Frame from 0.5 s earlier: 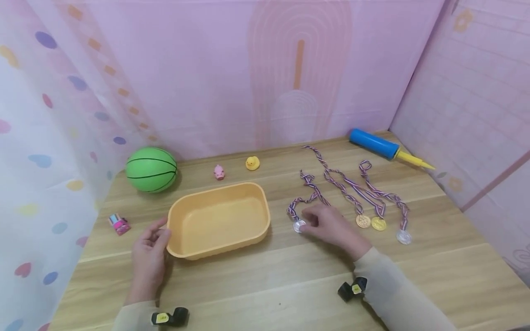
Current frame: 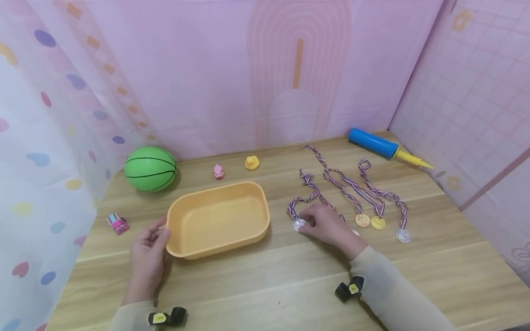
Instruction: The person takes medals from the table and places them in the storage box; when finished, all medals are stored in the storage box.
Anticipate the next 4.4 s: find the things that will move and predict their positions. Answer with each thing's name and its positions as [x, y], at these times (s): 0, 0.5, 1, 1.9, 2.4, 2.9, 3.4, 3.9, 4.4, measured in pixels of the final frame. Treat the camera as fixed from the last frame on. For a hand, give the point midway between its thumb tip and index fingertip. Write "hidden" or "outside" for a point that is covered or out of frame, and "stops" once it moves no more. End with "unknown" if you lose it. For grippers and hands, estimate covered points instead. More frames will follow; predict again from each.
silver medal with striped ribbon: [299, 224] [301, 224] [298, 222] [296, 213] [297, 207] [294, 201] [283, 190] [251, 185] [219, 194]
right hand: [286, 221] [287, 224] [288, 223] [289, 211] [290, 206] [286, 199] [275, 189] [246, 185] [215, 193]

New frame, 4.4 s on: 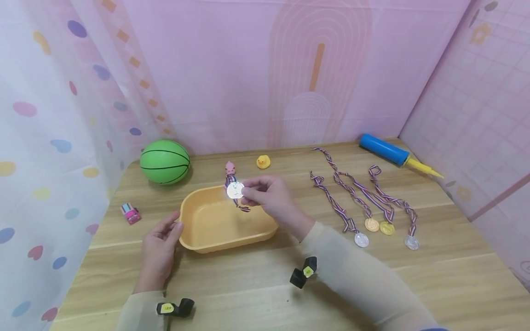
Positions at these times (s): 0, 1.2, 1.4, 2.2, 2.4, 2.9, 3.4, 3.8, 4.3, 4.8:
silver medal with striped ribbon: [235, 190] [207, 214] [205, 215] [207, 227] [209, 228] stops
right hand: [230, 190] [201, 215] [201, 216] [201, 226] [203, 226] [203, 228] [201, 221] [209, 208] [282, 190] [336, 193]

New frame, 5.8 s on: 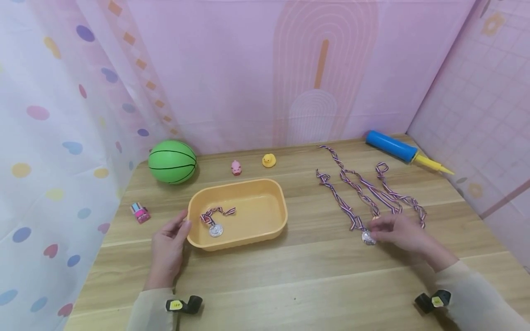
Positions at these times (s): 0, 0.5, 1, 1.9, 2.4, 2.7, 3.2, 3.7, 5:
silver medal with striped ribbon: [369, 237] [368, 237] [367, 239] [367, 239] [366, 238] [364, 237] [361, 230] [354, 215] [326, 177]
right hand: [354, 230] [353, 234] [352, 235] [352, 236] [353, 234] [351, 232] [348, 223] [342, 208] [315, 173]

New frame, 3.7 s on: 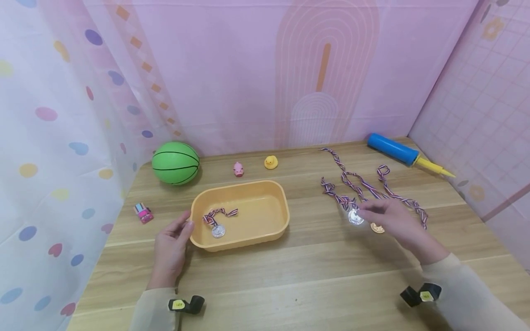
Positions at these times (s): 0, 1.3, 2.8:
silver medal with striped ribbon: [356, 216] [328, 178] [256, 155]
right hand: [344, 210] [317, 174] [247, 152]

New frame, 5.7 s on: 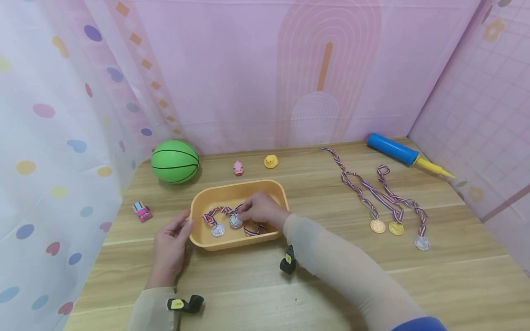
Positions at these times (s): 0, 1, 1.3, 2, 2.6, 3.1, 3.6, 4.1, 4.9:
right hand: [226, 217] [228, 217] [228, 217] [226, 214] [235, 199] [284, 193] [342, 200] [365, 216] [361, 222]

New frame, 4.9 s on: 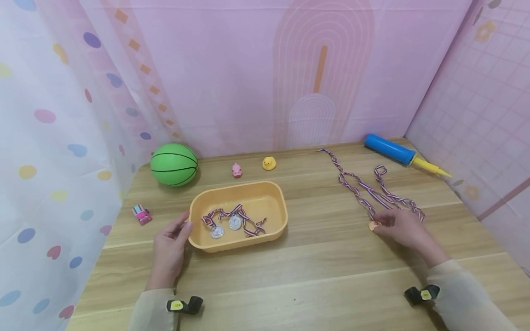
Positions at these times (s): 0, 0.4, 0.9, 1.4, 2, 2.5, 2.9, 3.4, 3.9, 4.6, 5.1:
bronze medal with striped ribbon: [374, 225] [373, 226] [363, 227] [347, 227] [336, 224] [338, 224] [336, 222] [336, 222] [337, 219] [336, 213] [337, 201]
right hand: [359, 222] [358, 223] [346, 223] [330, 223] [322, 222] [323, 222] [324, 222] [323, 221] [325, 215] [326, 210] [327, 196]

